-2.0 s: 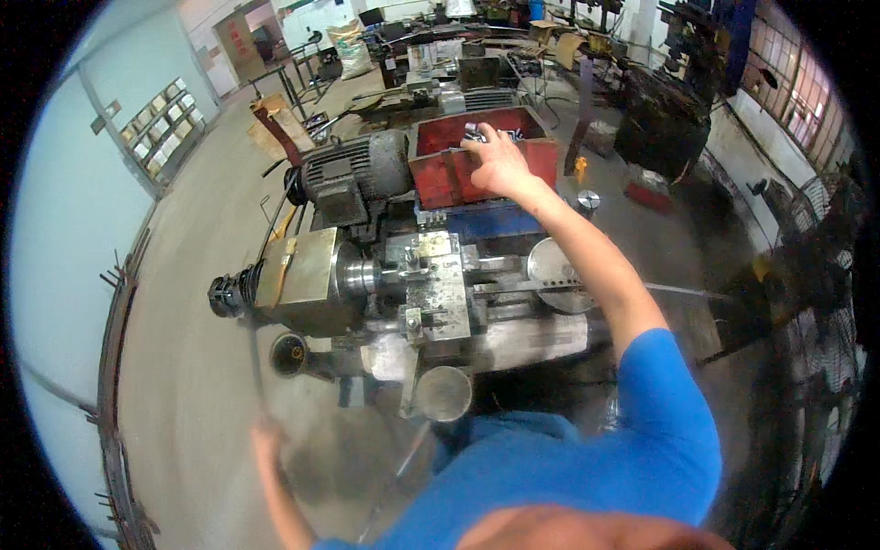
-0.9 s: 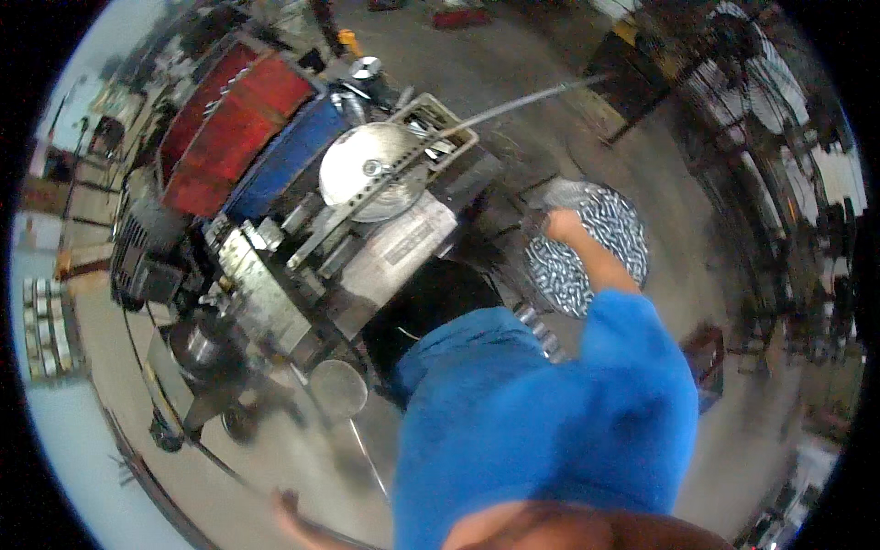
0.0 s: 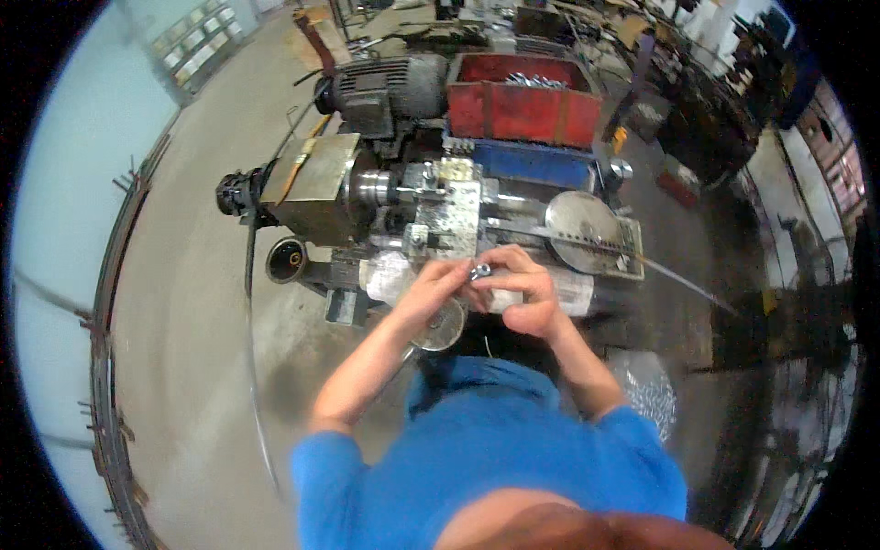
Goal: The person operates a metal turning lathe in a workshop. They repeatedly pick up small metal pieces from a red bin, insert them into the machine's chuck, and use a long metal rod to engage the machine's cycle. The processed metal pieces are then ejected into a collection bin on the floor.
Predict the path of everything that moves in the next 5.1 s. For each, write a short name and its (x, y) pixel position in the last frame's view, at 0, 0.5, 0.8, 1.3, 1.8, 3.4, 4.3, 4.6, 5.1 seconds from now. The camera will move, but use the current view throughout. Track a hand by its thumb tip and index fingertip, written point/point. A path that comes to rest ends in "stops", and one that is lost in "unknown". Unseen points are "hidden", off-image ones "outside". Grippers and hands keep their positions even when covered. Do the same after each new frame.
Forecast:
long steel feed lever with large disc: (681, 280) (681, 280) (681, 280) (681, 280) (681, 280) (681, 280) (616, 341) (613, 339) (680, 280)
steel cross-slide lever with small disc: (392, 374) (392, 374) (392, 374) (392, 374) (392, 374) (392, 374) (384, 373) (381, 374) (372, 392)
small shiny metal piece: (480, 272) (463, 273) (451, 265) (410, 251) (402, 191) (395, 193) stops
left hand: (466, 261)/(483, 279) (459, 272)/(456, 277) (450, 268)/(444, 274) (406, 258)/(401, 253) (236, 336)/(229, 321) (318, 309)/(315, 300) (384, 387)/(389, 377) (382, 389)/(387, 379) (385, 373)/(388, 368)
right hand: (502, 320)/(481, 283) (477, 307)/(464, 283) (466, 302)/(461, 284) (428, 280)/(419, 270) (410, 206)/(413, 198) (622, 263)/(624, 247) (610, 378)/(620, 373) (609, 376)/(623, 372) (658, 286)/(678, 263)

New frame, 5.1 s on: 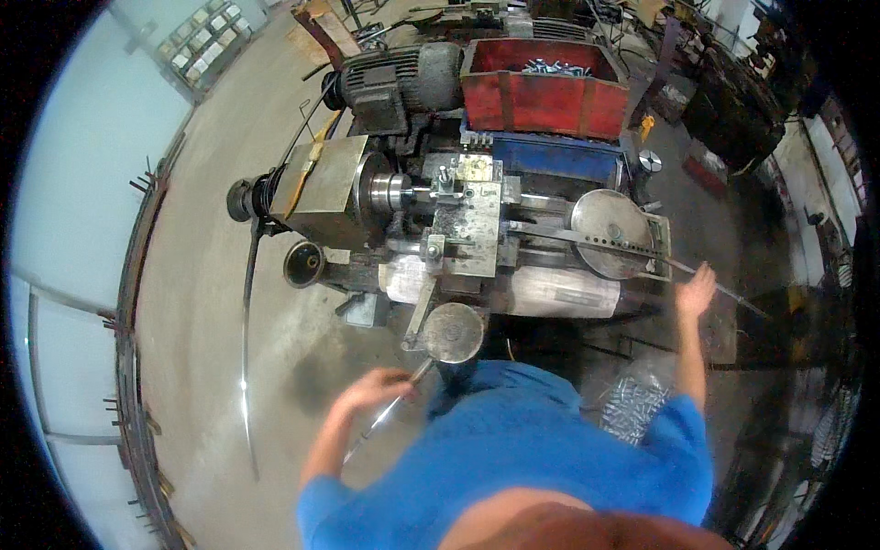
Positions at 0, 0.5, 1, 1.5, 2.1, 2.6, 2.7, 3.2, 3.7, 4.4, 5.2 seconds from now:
long steel chuck clamping lever: (245, 352) (245, 352) (245, 352) (238, 353) (258, 306) (273, 308) (285, 303) (273, 302) (264, 292) (266, 336) (253, 378)
small shiny metal piece: hidden hidden hidden hidden hidden hidden hidden hidden hidden (544, 229) (441, 273)
left hand: (405, 380)/(409, 374) (365, 305)/(353, 312) (361, 321)/(352, 319) (258, 339)/(242, 340) (283, 337)/(282, 333) (276, 335)/(276, 335) (284, 338)/(282, 335) (269, 327)/(268, 328) (266, 332)/(264, 330) (277, 341)/(266, 334) (442, 271)/(437, 281)
right hand: (685, 286)/(706, 263) (622, 348)/(626, 334) (585, 272)/(582, 250) (414, 217)/(414, 208) (495, 122)/(498, 107) (645, 251)/(646, 234) (673, 310)/(677, 297) (644, 399)/(648, 394) (643, 392)/(648, 388) (576, 289)/(547, 250) (469, 324)/(443, 294)

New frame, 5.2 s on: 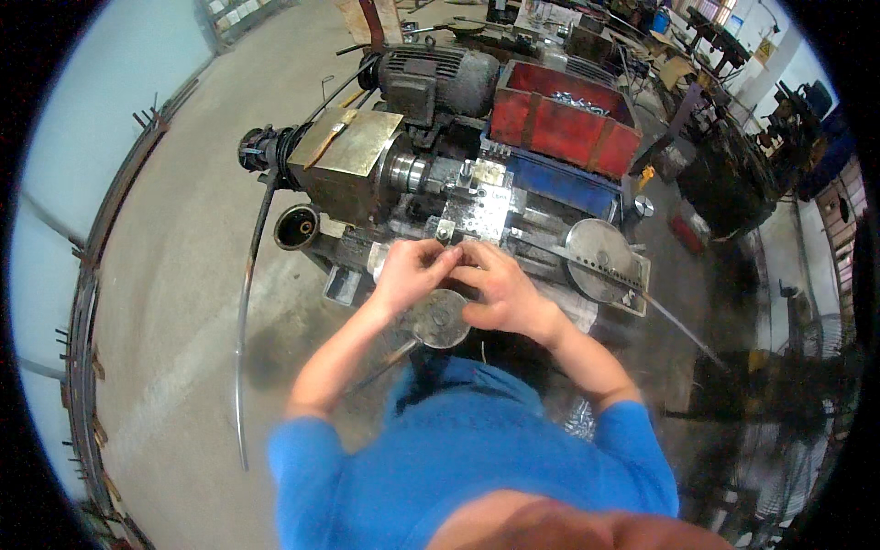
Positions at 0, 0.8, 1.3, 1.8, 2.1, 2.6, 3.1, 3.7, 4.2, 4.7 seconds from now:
long steel chuck clamping lever: (242, 323) (242, 323) (242, 323) (235, 293) (200, 283) (220, 295) stops
long steel feed lever with large disc: (681, 324) (681, 324) (681, 324) (681, 324) (681, 324) (681, 324) (680, 333) (611, 362) (646, 356) (689, 326)
steel cross-slide lever with small disc: (381, 370) (381, 370) (381, 370) (381, 370) (381, 370) (381, 370) (381, 370) (375, 366) (374, 371) (362, 381)
small shiny metal piece: (452, 253) (419, 247) (435, 177) stops
left hand: (455, 250)/(445, 261) (414, 254)/(417, 266) (245, 311)/(234, 291) (236, 319)/(232, 312) (199, 296)/(199, 293) (327, 294)/(326, 282) (324, 306)/(323, 296) (376, 379)/(383, 368) (378, 382)/(382, 373) (332, 295)/(319, 282)
right hand: (471, 305)/(454, 270) (451, 264)/(425, 263) (442, 196)/(444, 190) (441, 201)/(443, 195) (443, 203)/(444, 195) (546, 249)/(538, 224) (666, 340)/(679, 325) (598, 397)/(608, 396) (646, 373)/(662, 356) (618, 353)/(638, 334)

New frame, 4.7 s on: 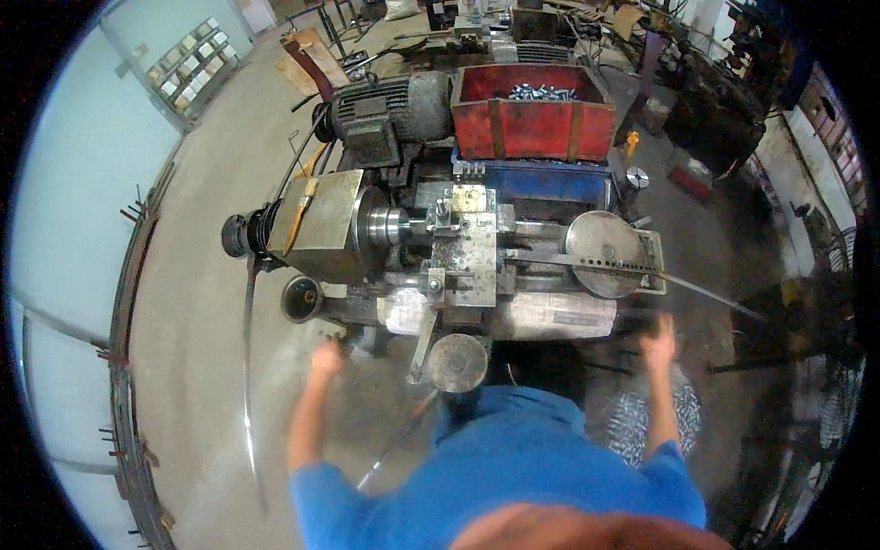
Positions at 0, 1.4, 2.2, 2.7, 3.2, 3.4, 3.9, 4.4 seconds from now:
long steel chuck clamping lever: (246, 385) (240, 382) (271, 364) (267, 338) (267, 329) (268, 344) (258, 340) (286, 328)
left hand: (353, 352)/(338, 342) (250, 382)/(242, 387) (287, 394)/(278, 397) (276, 364)/(274, 366) (274, 359)/(272, 355) (276, 361)/(274, 360) (265, 361)/(264, 365) (285, 351)/(273, 338)
right hand: (648, 337)/(664, 312) (435, 224)/(428, 216) (428, 224)/(428, 211) (568, 123)/(560, 94) (676, 386)/(678, 376) (655, 408)/(657, 408) (652, 411)/(656, 407) (662, 379)/(658, 368)

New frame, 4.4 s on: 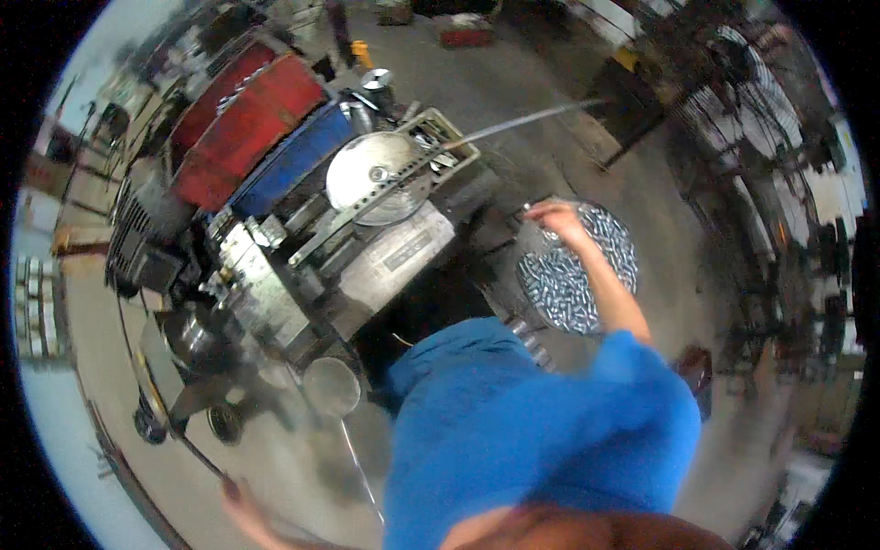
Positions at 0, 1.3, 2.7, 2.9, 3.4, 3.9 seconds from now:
long steel chuck clamping lever: (217, 472) (266, 536) (244, 521) (240, 524) (256, 525) (256, 525)
long steel feed lever with large disc: (516, 122) (516, 122) (516, 122) (516, 122) (516, 122) (530, 137)
steel lathe carriage with tool posts: (264, 285) (264, 285) (264, 285) (264, 285) (264, 285) (281, 269)
small shiny metal piece: (527, 208) (256, 353) (213, 310) (210, 316) stops
left hand: (242, 478)/(231, 476) (263, 351)/(268, 355) (259, 525)/(258, 524) (246, 497)/(238, 500) (292, 425)/(283, 423) (328, 449)/(317, 441)
right hand: (542, 225)/(530, 219) (297, 364)/(280, 362) (241, 314)/(231, 311) (238, 316)/(223, 313) (394, 199)/(370, 180) (533, 149)/(532, 135)

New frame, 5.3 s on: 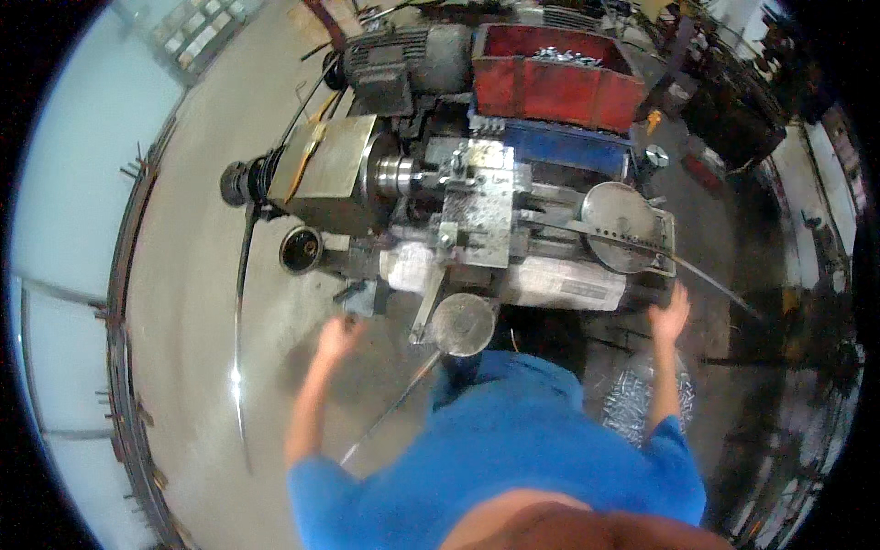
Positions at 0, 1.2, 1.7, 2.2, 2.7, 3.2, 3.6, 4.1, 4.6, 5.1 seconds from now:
long steel chuck clamping lever: (238, 341) (238, 341) (238, 341) (238, 341) (238, 336) (222, 335) (224, 344) (273, 331) (264, 294) (254, 280)
left hand: (363, 328)/(354, 325) (359, 322)/(355, 317) (377, 344)/(375, 331) (272, 317)/(267, 306) (245, 354)/(236, 354) (226, 347)/(224, 349) (232, 353)/(229, 352) (281, 351)/(273, 353) (274, 314)/(272, 314) (262, 310)/(262, 311)
right hand: (657, 305)/(679, 280) (627, 356)/(627, 349) (626, 352)/(628, 345) (596, 266)/(586, 239) (529, 180)/(507, 151) (455, 178)/(443, 161) (437, 182)/(429, 180) (436, 177)/(439, 169) (559, 84)/(551, 67) (657, 320)/(653, 298)

